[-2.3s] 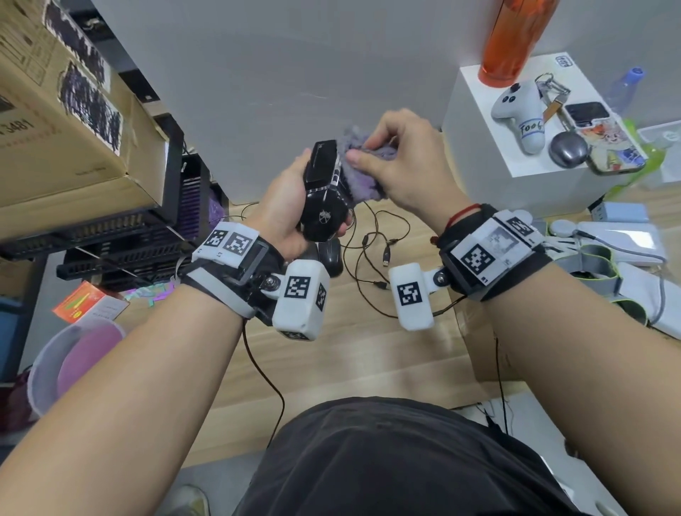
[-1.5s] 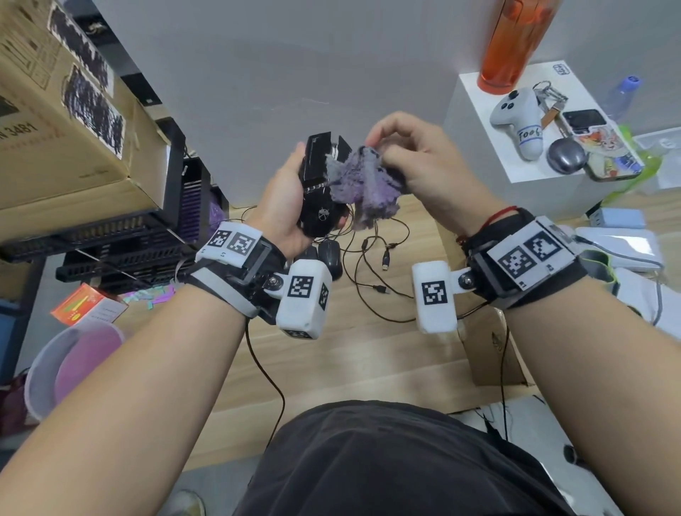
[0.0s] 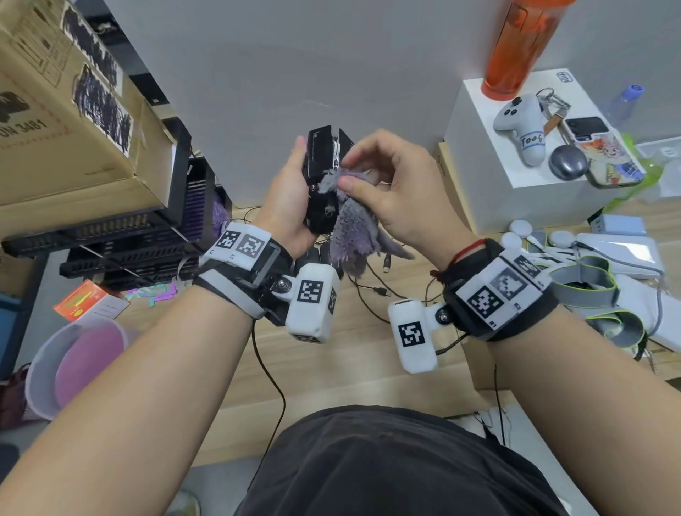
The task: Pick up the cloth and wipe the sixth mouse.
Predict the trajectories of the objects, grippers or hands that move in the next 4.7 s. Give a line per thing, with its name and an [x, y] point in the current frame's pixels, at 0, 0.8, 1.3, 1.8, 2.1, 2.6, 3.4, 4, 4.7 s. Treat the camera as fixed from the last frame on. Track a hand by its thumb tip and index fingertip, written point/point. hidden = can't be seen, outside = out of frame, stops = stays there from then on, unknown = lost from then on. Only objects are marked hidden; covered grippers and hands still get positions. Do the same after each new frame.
black gaming mouse with silver trim: [323, 179] [322, 176] [324, 176] [321, 184] [322, 188] [318, 171] [320, 165] [314, 172] [323, 167]
purple-grey cloth: [354, 226] [355, 228] [366, 236] [356, 241] [366, 251] [349, 228] [351, 208] [365, 238] [359, 230]
left hand: [305, 140]/[355, 165] [296, 134]/[346, 155] [297, 133]/[342, 159] [296, 144]/[339, 164] [295, 148]/[339, 170] [291, 131]/[336, 149] [289, 126]/[329, 144] [286, 134]/[325, 155] [295, 129]/[340, 145]
right hand: [340, 182]/[344, 169] [335, 176]/[341, 177] [345, 177]/[340, 172] [345, 186]/[341, 189] [344, 194]/[340, 198] [329, 168]/[337, 158] [337, 165]/[337, 170] [345, 190]/[344, 198] [344, 169]/[343, 172]

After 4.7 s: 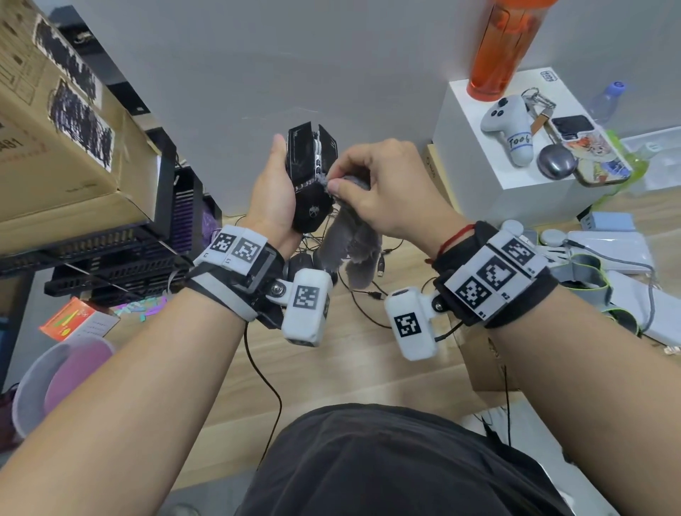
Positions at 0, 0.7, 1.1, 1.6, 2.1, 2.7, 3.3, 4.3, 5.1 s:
black gaming mouse with silver trim: [311, 177] [311, 184] [308, 183] [311, 183] [312, 185] [313, 190] [300, 169] [317, 182] [322, 191]
left hand: [281, 139]/[328, 154] [290, 149]/[325, 166] [283, 147]/[317, 165] [293, 149]/[321, 166] [298, 153]/[319, 169] [299, 159]/[319, 174] [277, 138]/[317, 159] [292, 141]/[332, 158] [299, 151]/[339, 170]
right hand: [332, 179]/[331, 183] [319, 173]/[324, 172] [333, 192]/[326, 193] [334, 187]/[328, 188] [335, 188]/[327, 189] [335, 185]/[326, 188] [342, 214]/[336, 220] [326, 180]/[322, 178] [349, 184]/[343, 185]

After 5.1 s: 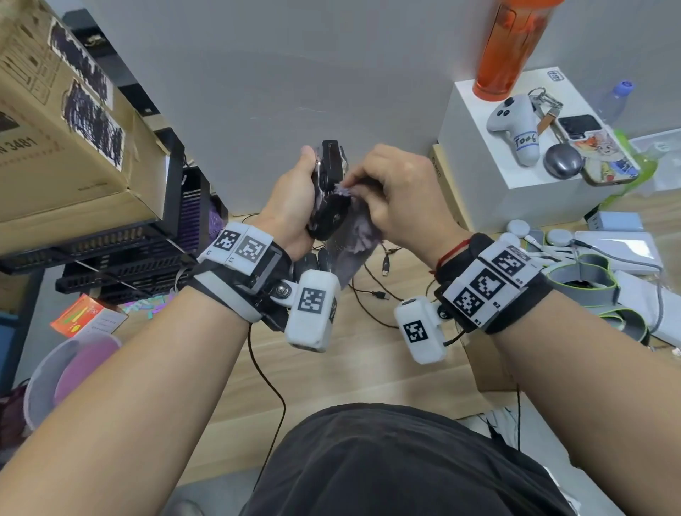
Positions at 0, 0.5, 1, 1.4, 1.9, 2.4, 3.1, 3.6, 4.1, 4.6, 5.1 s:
black gaming mouse with silver trim: [329, 189] [324, 186] [321, 188] [324, 191] [320, 201] [322, 199] [321, 186] [316, 173] [325, 193] [333, 196] [330, 199]
purple-grey cloth: [353, 234] [359, 240] [361, 230] [360, 235] [359, 247] [357, 231] [372, 193] [348, 231] [354, 210] [366, 213] [366, 89]
left hand: [306, 149]/[345, 169] [303, 144]/[343, 162] [298, 147]/[337, 163] [302, 151]/[343, 166] [304, 158]/[344, 178] [300, 158]/[337, 175] [299, 149]/[342, 165] [294, 135]/[340, 152] [306, 147]/[347, 166] [294, 129]/[363, 200] [318, 146]/[354, 188]
right hand: [355, 183]/[350, 183] [335, 180]/[327, 182] [344, 179]/[336, 180] [341, 184]/[334, 184] [328, 194]/[320, 196] [337, 192]/[332, 193] [366, 147]/[368, 132] [332, 188]/[327, 183] [330, 158]/[321, 150] [336, 150]/[328, 147] [376, 67]/[384, 28]

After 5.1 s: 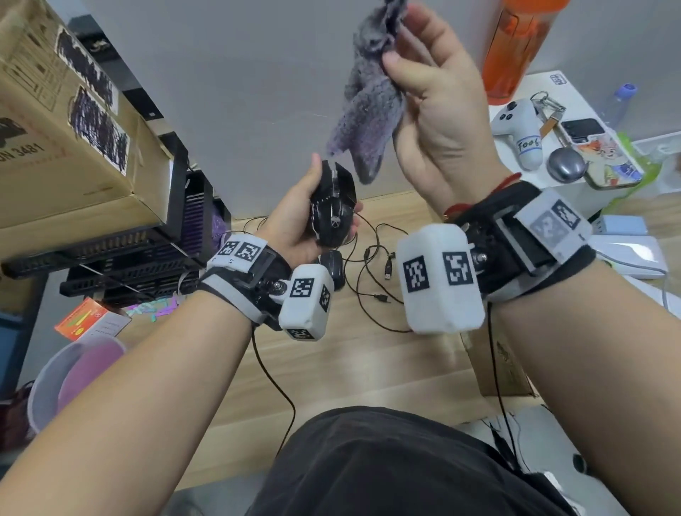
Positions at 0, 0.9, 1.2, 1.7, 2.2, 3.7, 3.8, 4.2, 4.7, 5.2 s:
black gaming mouse with silver trim: [333, 203] [318, 193] [309, 178] [318, 190] [325, 208] [288, 241] [277, 224] [301, 221] [333, 260] [360, 290]
purple-grey cloth: [369, 96] [344, 206] [317, 199] [339, 189] [346, 218] [297, 246] [279, 243] [327, 254] [399, 245] [391, 261]
left hand: [321, 151]/[356, 193] [306, 150]/[349, 173] [290, 147]/[335, 172] [285, 144]/[349, 170] [319, 151]/[357, 176] [270, 201]/[308, 220] [267, 198]/[303, 218] [277, 190]/[308, 206] [333, 233]/[328, 260] [373, 274]/[356, 283]
right hand: [379, 74]/[388, 36] [325, 190]/[326, 171] [312, 225]/[311, 209] [344, 172]/[333, 150] [325, 185]/[324, 168] [280, 231]/[274, 217] [275, 255]/[264, 242] [320, 262]/[310, 256] [393, 237]/[394, 237] [384, 276]/[387, 262]

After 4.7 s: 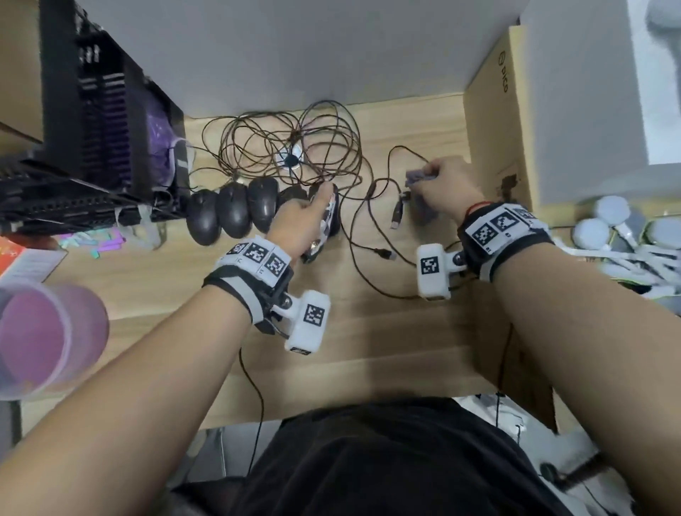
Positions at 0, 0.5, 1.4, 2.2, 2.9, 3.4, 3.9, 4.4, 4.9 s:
black gaming mouse with silver trim: [325, 221] [358, 248] [368, 232] [362, 207] [352, 235] [377, 219] [378, 226] [369, 209] [370, 205]
purple-grey cloth: [420, 196] [403, 208] [424, 161] [398, 206] [397, 255] [399, 196] [398, 218] [395, 195] [388, 213]
left hand: [326, 178]/[317, 221] [377, 232]/[353, 236] [391, 224]/[347, 217] [381, 198]/[344, 196] [368, 225]/[334, 214] [395, 218]/[355, 205] [395, 228]/[357, 214] [371, 235]/[359, 208] [373, 232]/[358, 207]
right hand: [413, 182]/[415, 184] [391, 227]/[397, 207] [405, 180]/[408, 165] [400, 210]/[404, 205] [392, 273]/[390, 268] [389, 192]/[396, 150] [393, 216]/[380, 205] [385, 185]/[387, 175] [378, 221]/[390, 211]

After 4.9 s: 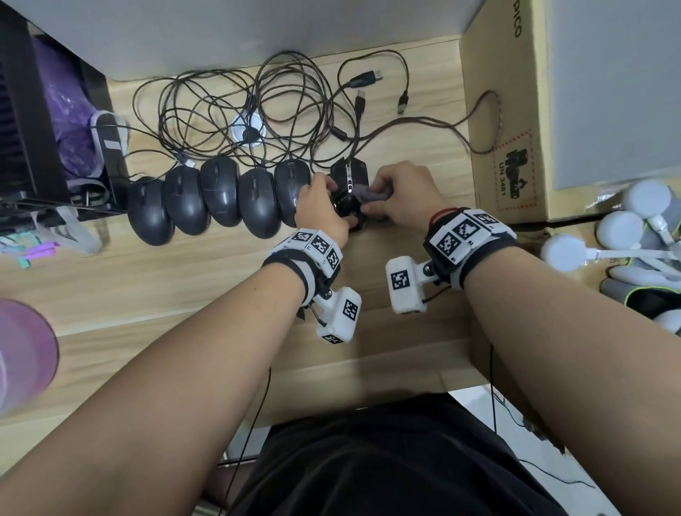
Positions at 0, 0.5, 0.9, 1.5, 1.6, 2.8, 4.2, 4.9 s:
black gaming mouse with silver trim: [349, 189] [313, 259] [251, 381] stops
purple-grey cloth: [371, 198] [329, 220] [179, 324] [93, 414] [132, 422] [83, 364] [93, 345] [231, 347]
left hand: [355, 220]/[335, 191] [324, 224]/[318, 207] [152, 319]/[146, 302] [1, 412]/outside [38, 416]/[18, 374] outside [72, 359]/[69, 330] [199, 342]/[183, 309]
right hand: [360, 207]/[373, 195] [317, 213]/[333, 206] [200, 341]/[219, 312] [97, 409]/[108, 396] [115, 403]/[93, 402] [58, 314]/[152, 302] [131, 365]/[132, 341] [253, 330]/[258, 286]

